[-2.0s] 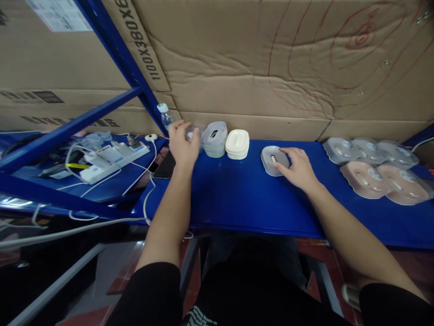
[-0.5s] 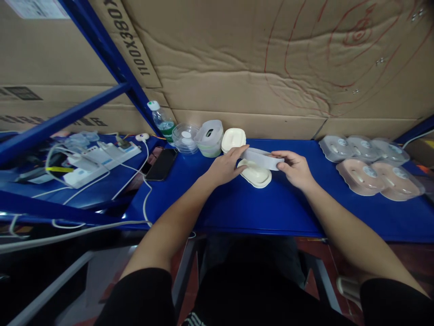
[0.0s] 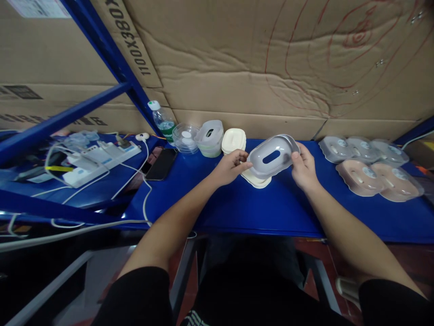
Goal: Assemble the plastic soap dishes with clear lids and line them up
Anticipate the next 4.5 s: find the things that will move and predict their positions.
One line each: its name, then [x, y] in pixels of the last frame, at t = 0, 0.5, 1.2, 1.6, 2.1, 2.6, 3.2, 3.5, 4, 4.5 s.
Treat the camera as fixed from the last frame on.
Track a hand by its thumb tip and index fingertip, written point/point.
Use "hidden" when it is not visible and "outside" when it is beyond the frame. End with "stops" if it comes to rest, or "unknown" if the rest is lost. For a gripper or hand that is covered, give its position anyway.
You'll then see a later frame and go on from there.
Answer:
grey slotted soap dish: [272, 157] [253, 131] [207, 126] stops
cream soap dish base: [256, 177] [256, 177] [256, 170] [258, 166] [245, 133] [230, 137] stops
clear plastic lid: [336, 147] [336, 147] [336, 147] [336, 147] [336, 147] [336, 147] [335, 148] [307, 150] [273, 148] [274, 161]
grey slotted soap dish: [335, 151] [335, 151] [335, 151] [335, 151] [335, 151] [335, 151] [335, 152] [307, 154] [269, 170] [269, 170]
left hand: [253, 165]/[250, 156] [240, 155]/[236, 149] [204, 137]/[197, 130] [204, 137]/[195, 129] [206, 136]/[200, 129] [207, 136]/[201, 130] [222, 141]/[219, 135] [237, 153]/[236, 146] [247, 164]/[245, 149] [259, 177]/[256, 167]
right hand: [291, 152]/[284, 142] [290, 149]/[281, 139] [263, 188]/[258, 169] [264, 179]/[266, 168] [243, 146]/[251, 141] [226, 149]/[234, 140] [309, 146]/[332, 134] [289, 155]/[303, 139] [272, 166]/[272, 149] [307, 137]/[272, 151]

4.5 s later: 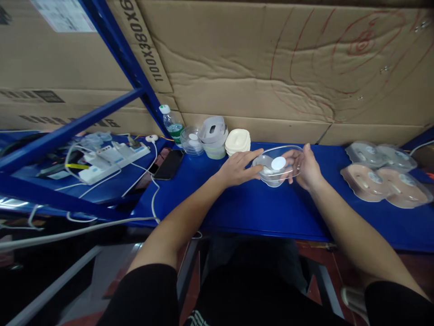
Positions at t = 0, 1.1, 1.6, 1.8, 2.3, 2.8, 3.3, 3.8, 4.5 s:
clear plastic lid: [278, 164] [191, 135] [194, 139] stops
grey slotted soap dish: [273, 176] [268, 169] [263, 170] [263, 169] [284, 166] [262, 139] [212, 126] stops
cream soap dish base: hidden hidden [266, 181] [266, 181] [266, 181] [266, 181] [258, 176] [260, 169] [279, 155]
left hand: [262, 179]/[260, 169] [196, 134]/[190, 126] [260, 182]/[258, 153] [258, 185]/[258, 153] [259, 178]/[268, 164] [249, 160]/[243, 154] [212, 136]/[198, 125] [235, 150]/[231, 141] [257, 168]/[258, 162]
right hand: [310, 141]/[276, 154] [268, 186]/[266, 164] [267, 181]/[264, 168] [269, 179]/[267, 171] [310, 147]/[279, 150] [302, 143]/[280, 151] [266, 200]/[257, 172] [267, 182]/[267, 170] [306, 144]/[277, 148]

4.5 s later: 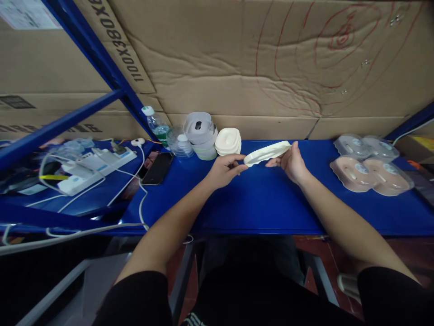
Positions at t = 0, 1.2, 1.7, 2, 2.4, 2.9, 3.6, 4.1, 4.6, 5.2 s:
cream soap dish base: [267, 153] [229, 139] stops
clear plastic lid: [353, 171] [349, 171] [299, 158] [274, 165] [267, 169] [273, 173] [186, 97] [167, 124] [176, 137] [180, 141]
pink slotted soap dish: [351, 175] [347, 175] [298, 162] [273, 169] [264, 176] [264, 176] [264, 176] [264, 176] [264, 175] [258, 173]
left hand: [248, 167]/[248, 160] [228, 153]/[226, 141] [239, 161]/[238, 153] [243, 166]/[243, 156] [248, 170]/[255, 157] [254, 181]/[263, 169] [197, 135]/[189, 128] [181, 138]/[175, 132] [183, 134]/[179, 129] [257, 187]/[257, 158]
right hand: [294, 140]/[267, 145] [319, 153]/[332, 141] [288, 162]/[293, 145] [272, 176]/[267, 156] [282, 164]/[264, 157] [289, 149]/[260, 163] [308, 132]/[277, 144] [304, 133]/[277, 145] [265, 187]/[259, 163] [261, 187]/[255, 161]

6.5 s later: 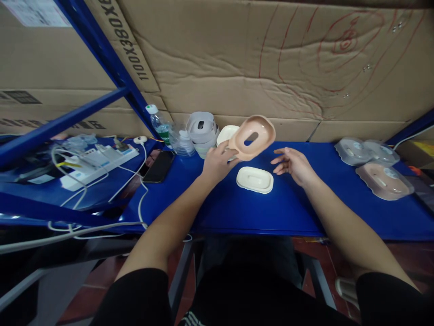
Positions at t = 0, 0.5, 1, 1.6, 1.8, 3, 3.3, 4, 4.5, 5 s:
pink slotted soap dish: [252, 138] [226, 133] [203, 104] [201, 119] stops
cream soap dish base: [255, 179] [255, 179] [255, 179] [255, 179] [254, 180] [256, 142] [230, 136] [232, 134] stops
clear plastic lid: [352, 149] [352, 149] [352, 149] [352, 149] [352, 149] [352, 149] [352, 149] [351, 148] [289, 155] [269, 161]
grey slotted soap dish: [351, 154] [351, 154] [351, 154] [351, 154] [351, 154] [351, 154] [351, 154] [350, 153] [288, 160] [264, 174]
left hand: [241, 158]/[236, 153] [227, 148]/[223, 144] [202, 135]/[198, 128] [199, 134]/[192, 126] [199, 133]/[193, 127] [243, 163]/[248, 157] [228, 149]/[229, 138] [235, 157]/[233, 140] [239, 161]/[239, 144] [242, 164]/[246, 150]
right hand: [283, 145]/[273, 153] [267, 158]/[267, 160] [265, 161]/[265, 163] [262, 173]/[260, 166] [262, 190]/[256, 168] [289, 146]/[279, 139] [278, 152]/[274, 144] [322, 149]/[340, 146] [277, 162]/[286, 145] [270, 169]/[264, 156]

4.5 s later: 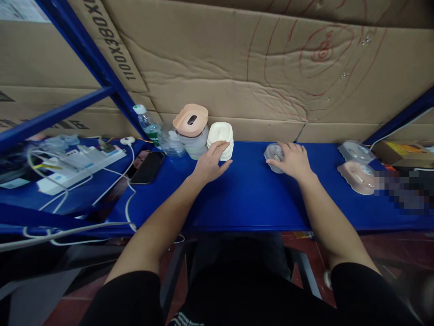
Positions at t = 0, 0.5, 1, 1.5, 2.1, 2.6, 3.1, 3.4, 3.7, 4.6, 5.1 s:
clear plastic lid: [276, 155] [256, 161] [259, 160] [155, 120] [171, 139] stops
grey slotted soap dish: [275, 160] [252, 173] [252, 173] [252, 173] [251, 170] [255, 164] [238, 133] [188, 110] [191, 113] stops
cream soap dish base: hidden hidden hidden hidden hidden [251, 176] [251, 176] [252, 174] [251, 174] [258, 161] [236, 135]
left hand: [229, 161]/[229, 145] [232, 165]/[236, 151] [237, 170]/[237, 166] [162, 132]/[154, 126] [188, 137]/[185, 132] [239, 173]/[247, 159] [229, 158]/[228, 155] [185, 131]/[181, 124] [191, 133]/[174, 114] [241, 171]/[245, 162] [225, 154]/[230, 148]
right hand: [266, 162]/[274, 145] [258, 168]/[253, 157] [295, 139]/[259, 154] [271, 147]/[267, 150] [256, 187]/[250, 164] [270, 160]/[258, 159] [284, 140]/[269, 146] [252, 174]/[251, 161] [255, 190]/[248, 166] [279, 153]/[269, 157] [314, 137]/[328, 127]

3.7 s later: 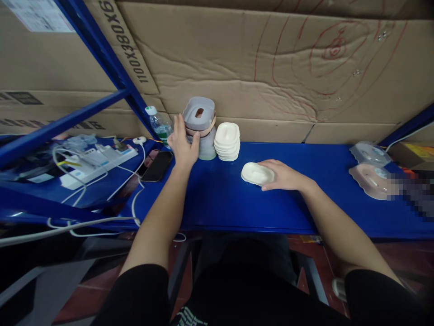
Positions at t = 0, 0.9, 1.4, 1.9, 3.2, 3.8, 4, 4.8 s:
cream soap dish base: [258, 174] [265, 161] [243, 135] [229, 133] stops
clear plastic lid: [370, 153] [370, 153] [370, 153] [370, 153] [261, 160] [258, 160] [266, 159] [157, 99]
grey slotted soap dish: [370, 158] [370, 158] [370, 158] [370, 158] [261, 163] [257, 172] stops
pink soap dish with clear lid: [374, 181] [374, 181] [374, 181] [368, 176] [315, 182] stops
left hand: [199, 133]/[183, 114] [248, 171]/[252, 162] [232, 154]/[237, 147] [227, 145]/[228, 136] [228, 145]/[229, 140] [242, 166]/[241, 151] [246, 171]/[251, 161] [172, 129]/[160, 120]
right hand: [262, 191]/[255, 166] [286, 154]/[277, 157] [324, 137]/[339, 126] [336, 156]/[357, 152] [261, 169]/[268, 156] [260, 166]/[260, 155] [281, 149]/[274, 154] [267, 155]/[267, 155]

